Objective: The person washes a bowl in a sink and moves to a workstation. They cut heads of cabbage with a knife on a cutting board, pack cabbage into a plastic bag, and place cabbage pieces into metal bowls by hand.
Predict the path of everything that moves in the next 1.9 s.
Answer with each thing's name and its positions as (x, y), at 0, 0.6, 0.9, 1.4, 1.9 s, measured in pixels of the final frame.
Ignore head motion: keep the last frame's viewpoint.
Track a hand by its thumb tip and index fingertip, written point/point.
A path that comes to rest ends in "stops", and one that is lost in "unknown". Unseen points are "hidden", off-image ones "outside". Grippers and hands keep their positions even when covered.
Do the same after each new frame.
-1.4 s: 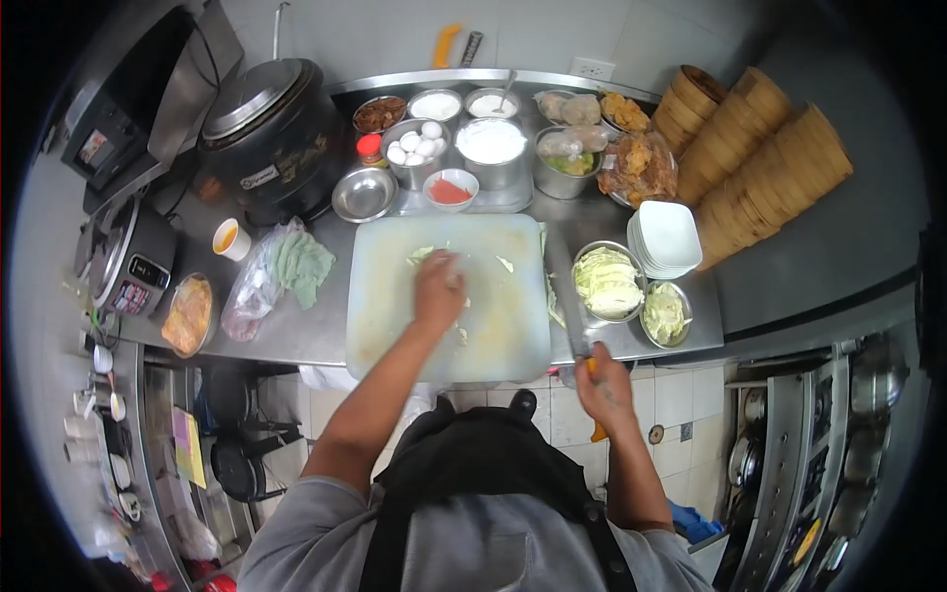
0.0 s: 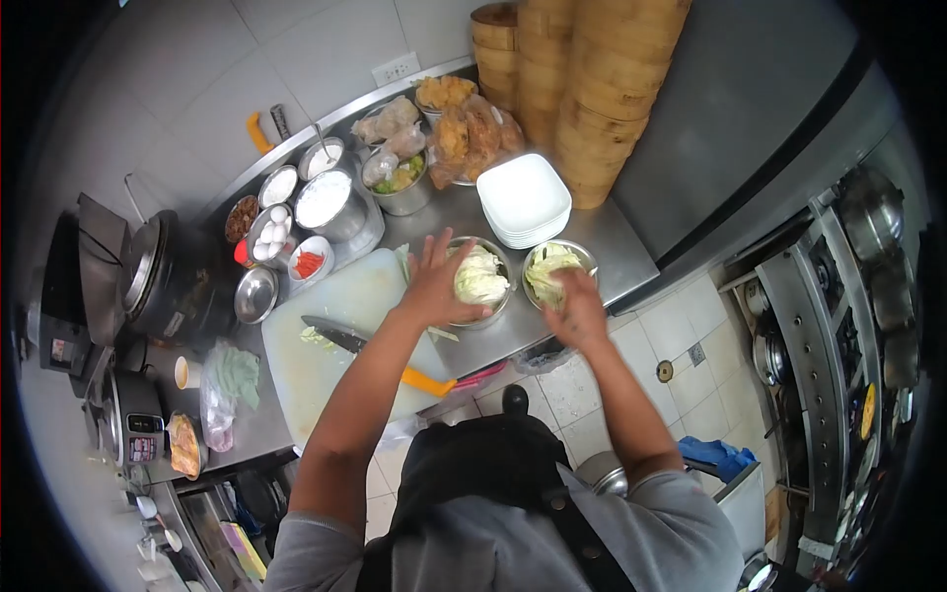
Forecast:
handful of sliced cabbage: (552, 272) (538, 277) (546, 265) (485, 238) (437, 265)
left hand: (482, 309)/(470, 241) (460, 276)/(418, 252) (459, 273)/(414, 259) (400, 261)/(401, 249) (430, 271)/(427, 247)
right hand: (544, 304)/(552, 272) (543, 299)/(537, 262) (549, 283)/(548, 250) (482, 264)/(484, 222) (444, 298)/(446, 242)

